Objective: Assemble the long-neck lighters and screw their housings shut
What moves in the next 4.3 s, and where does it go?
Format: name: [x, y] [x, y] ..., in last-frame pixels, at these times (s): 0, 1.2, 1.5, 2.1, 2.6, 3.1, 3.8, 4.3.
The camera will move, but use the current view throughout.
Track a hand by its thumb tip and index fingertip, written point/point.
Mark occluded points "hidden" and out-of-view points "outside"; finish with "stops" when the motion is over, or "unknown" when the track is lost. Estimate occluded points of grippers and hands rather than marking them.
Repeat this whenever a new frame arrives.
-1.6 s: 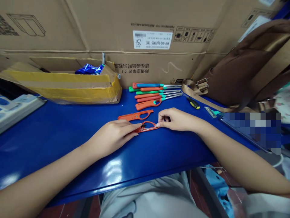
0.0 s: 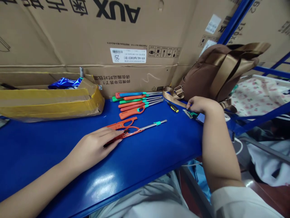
open orange lighter housing with metal neck: [130, 133] [129, 136] [129, 138] [130, 136] [128, 137] [128, 138] [130, 140] [130, 141]
green plastic trigger: [193, 114] [140, 122] [139, 125] [143, 127] stops
left hand: [120, 142]/[124, 135] [119, 142]/[124, 141] [120, 144]/[124, 141] [123, 141]/[125, 141] [124, 141]/[124, 141] [124, 143]/[128, 141] [125, 148]/[129, 144] [125, 148]/[129, 146]
right hand: [193, 111]/[187, 110] [145, 122]/[139, 121] [144, 125]/[142, 124] [143, 122]/[146, 123] [133, 137]/[132, 137] [135, 142]/[135, 142] stops

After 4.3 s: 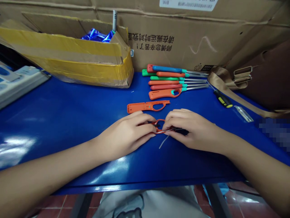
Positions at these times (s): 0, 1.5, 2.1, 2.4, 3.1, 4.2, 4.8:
left hand: [154, 135]/[157, 133] [154, 133]/[162, 132] [154, 132]/[163, 131] [154, 132]/[163, 131] [154, 132]/[165, 131] [154, 132]/[160, 134] [155, 130]/[161, 130]
right hand: [166, 132]/[164, 133] [170, 132]/[167, 136] [172, 131]/[167, 136] [171, 133]/[169, 137] [172, 130]/[168, 136] [173, 131]/[169, 137] [171, 131]/[170, 138]

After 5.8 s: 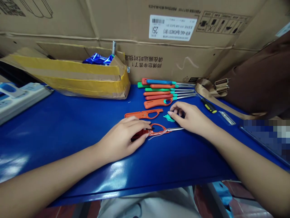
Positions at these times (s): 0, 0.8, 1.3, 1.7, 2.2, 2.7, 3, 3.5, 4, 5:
green plastic trigger: [169, 117] [156, 129] stops
right hand: [170, 114]/[172, 114] [163, 130]/[162, 132] [162, 131]/[164, 135] [162, 130]/[164, 135] [162, 130]/[164, 134] [162, 131]/[162, 135] [162, 130]/[164, 135] [163, 130]/[163, 135] stops

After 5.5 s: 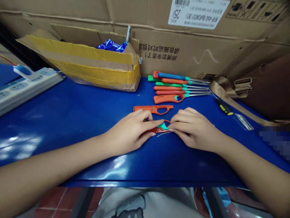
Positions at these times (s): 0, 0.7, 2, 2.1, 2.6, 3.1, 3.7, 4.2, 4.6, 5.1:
open orange lighter housing with metal neck: [161, 129] [162, 129] [164, 130] [164, 130] [164, 130] [166, 129] [165, 129] [162, 128] [163, 128] [170, 128]
clear fuel tank with white valve: [244, 122] [244, 122] [244, 122] [244, 122] [244, 122] [244, 122] [244, 122] [244, 122] [244, 122] [251, 124]
right hand: [172, 129]/[170, 132] [171, 129]/[169, 130] [176, 136]/[164, 128] [175, 137]/[164, 130] [178, 135]/[166, 131] [180, 129]/[167, 125] [176, 136]/[164, 129] [173, 133]/[170, 133] [173, 132]/[172, 133] [205, 106]/[205, 103]

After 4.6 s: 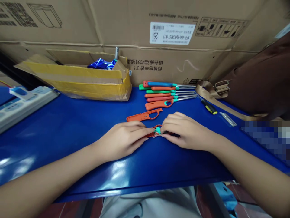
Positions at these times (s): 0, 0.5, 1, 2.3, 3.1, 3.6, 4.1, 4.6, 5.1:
clear fuel tank with white valve: [228, 119] [233, 121] [238, 122] [155, 131] [151, 133] [146, 125] [145, 127] [143, 129] [142, 129]
left hand: [147, 138]/[155, 132] [145, 137]/[156, 132] [145, 136]/[153, 127] [155, 136]/[157, 132] [154, 139]/[156, 135] [151, 130]/[154, 126] stops
right hand: [164, 136]/[164, 137] [192, 108]/[192, 106] [223, 117]/[223, 111] [160, 133]/[156, 127] [162, 125]/[156, 126] [162, 138]/[160, 138] [163, 137]/[161, 138] [158, 129]/[160, 128] [155, 130]/[158, 129]

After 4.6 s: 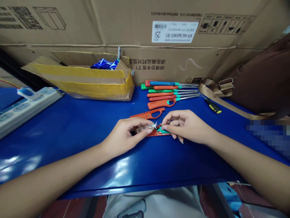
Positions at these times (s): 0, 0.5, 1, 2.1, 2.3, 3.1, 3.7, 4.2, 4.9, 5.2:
right hand: [161, 128]/[163, 127] [158, 129]/[160, 129] [158, 129]/[161, 129] stops

